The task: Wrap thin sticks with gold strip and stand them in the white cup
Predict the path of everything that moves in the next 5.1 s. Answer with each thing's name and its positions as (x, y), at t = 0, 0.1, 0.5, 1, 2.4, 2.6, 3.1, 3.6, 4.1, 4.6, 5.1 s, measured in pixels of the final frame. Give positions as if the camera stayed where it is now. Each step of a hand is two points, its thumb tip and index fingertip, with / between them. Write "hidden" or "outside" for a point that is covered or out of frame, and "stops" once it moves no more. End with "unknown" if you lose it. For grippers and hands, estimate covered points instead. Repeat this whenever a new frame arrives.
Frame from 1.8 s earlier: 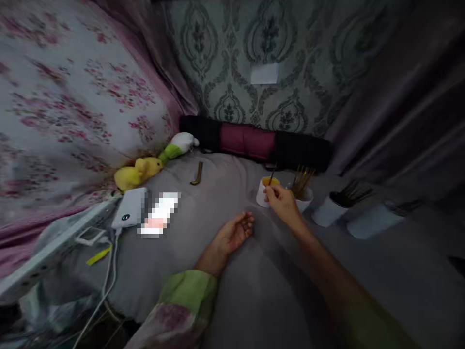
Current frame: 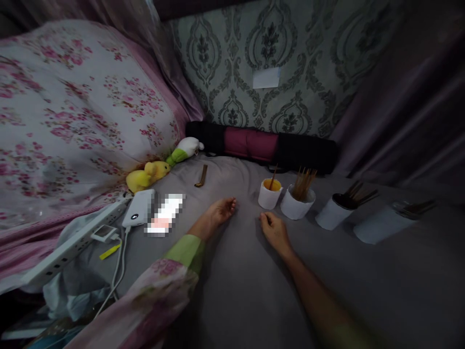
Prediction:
thin gold utensil: hidden hidden hidden hidden hidden hidden hidden (204, 174) (212, 182) (218, 193) (223, 204)
left hand: (234, 199)/(234, 198) (231, 197)/(232, 196) (214, 183)/(215, 185) (204, 183)/(204, 184) (202, 185)/(203, 184) (202, 184)/(203, 184) (202, 185)/(203, 185) (207, 182)/(206, 182) (215, 186)/(215, 186) (222, 200)/(223, 197) (229, 213)/(230, 209)

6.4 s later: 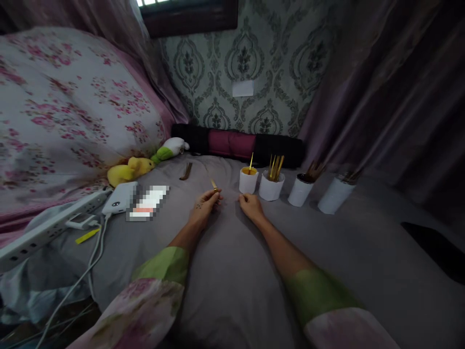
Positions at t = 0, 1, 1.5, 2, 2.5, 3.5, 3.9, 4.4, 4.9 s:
thin gold utensil: (215, 186) (221, 182) (221, 177) (228, 176) (235, 179) (241, 187) stops
left hand: (220, 193)/(221, 190) (224, 201)/(226, 197) (225, 199)/(228, 196) (227, 201)/(232, 197) (228, 206)/(234, 200) (231, 208)/(237, 205) (232, 208)/(237, 206) stops
right hand: (240, 195)/(237, 201) (240, 193)/(237, 202) (239, 193)/(236, 201) (240, 190)/(236, 198) (243, 179)/(239, 188) (241, 180)/(238, 188) (240, 183)/(238, 189) stops

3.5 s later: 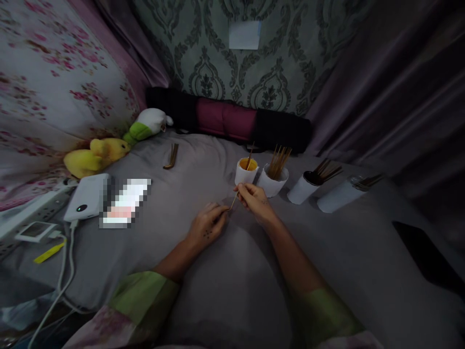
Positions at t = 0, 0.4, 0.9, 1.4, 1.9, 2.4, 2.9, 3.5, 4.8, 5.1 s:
thin gold utensil: (238, 190) (238, 191) (241, 190) (242, 189) (242, 189) (242, 190) (242, 192) (248, 193) (255, 193) (256, 187)
left hand: (225, 215)/(232, 210) (226, 215)/(232, 211) (228, 214)/(231, 209) (230, 215)/(232, 211) (230, 221)/(234, 210) (233, 220)/(236, 210) (235, 223)/(238, 212) (237, 226)/(241, 217) (231, 219)/(234, 214) (225, 213)/(230, 210)
right hand: (239, 184)/(234, 191) (237, 187)/(234, 191) (238, 187)/(235, 192) (239, 188)/(235, 192) (240, 188)/(236, 193) (240, 190)/(236, 196) (240, 191)/(236, 197) (251, 181)/(246, 188) (275, 170)/(269, 176) (282, 161)/(277, 168)

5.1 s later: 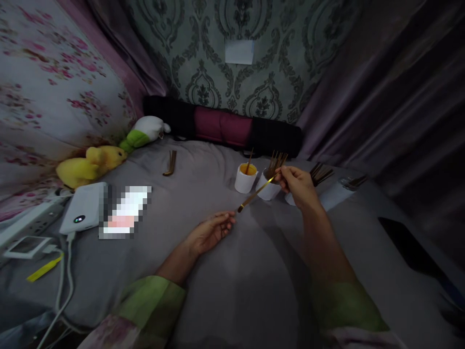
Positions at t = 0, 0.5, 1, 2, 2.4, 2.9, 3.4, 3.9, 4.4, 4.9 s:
thin gold utensil: (259, 191) (268, 165) (271, 156) (258, 162) (254, 164) stops
right hand: (282, 165)/(277, 172) (296, 139)/(290, 149) (299, 128)/(292, 138) (265, 146)/(260, 151) (259, 149)/(255, 154) (259, 150)/(255, 156) (257, 153)/(253, 159) (256, 157)/(252, 162) (260, 155)/(256, 160) (267, 156)/(262, 161)

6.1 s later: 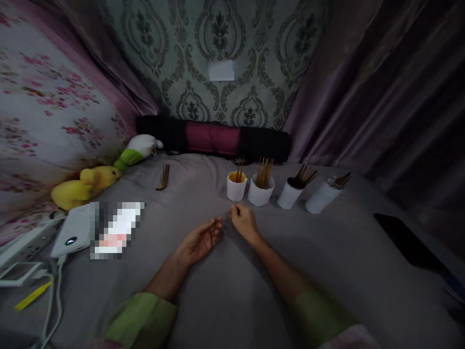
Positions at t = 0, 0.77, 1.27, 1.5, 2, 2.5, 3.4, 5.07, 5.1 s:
left hand: (216, 222)/(221, 219) (213, 213)/(216, 213) (187, 188)/(188, 189) (178, 184)/(181, 185) unknown

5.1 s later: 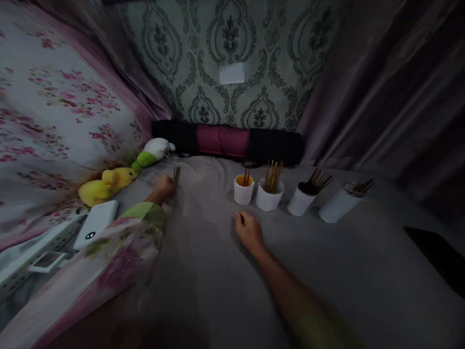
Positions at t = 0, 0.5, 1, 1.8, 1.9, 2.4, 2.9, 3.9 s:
thin gold utensil: hidden hidden hidden (186, 184) (188, 185) (194, 193) (204, 200) (219, 198)

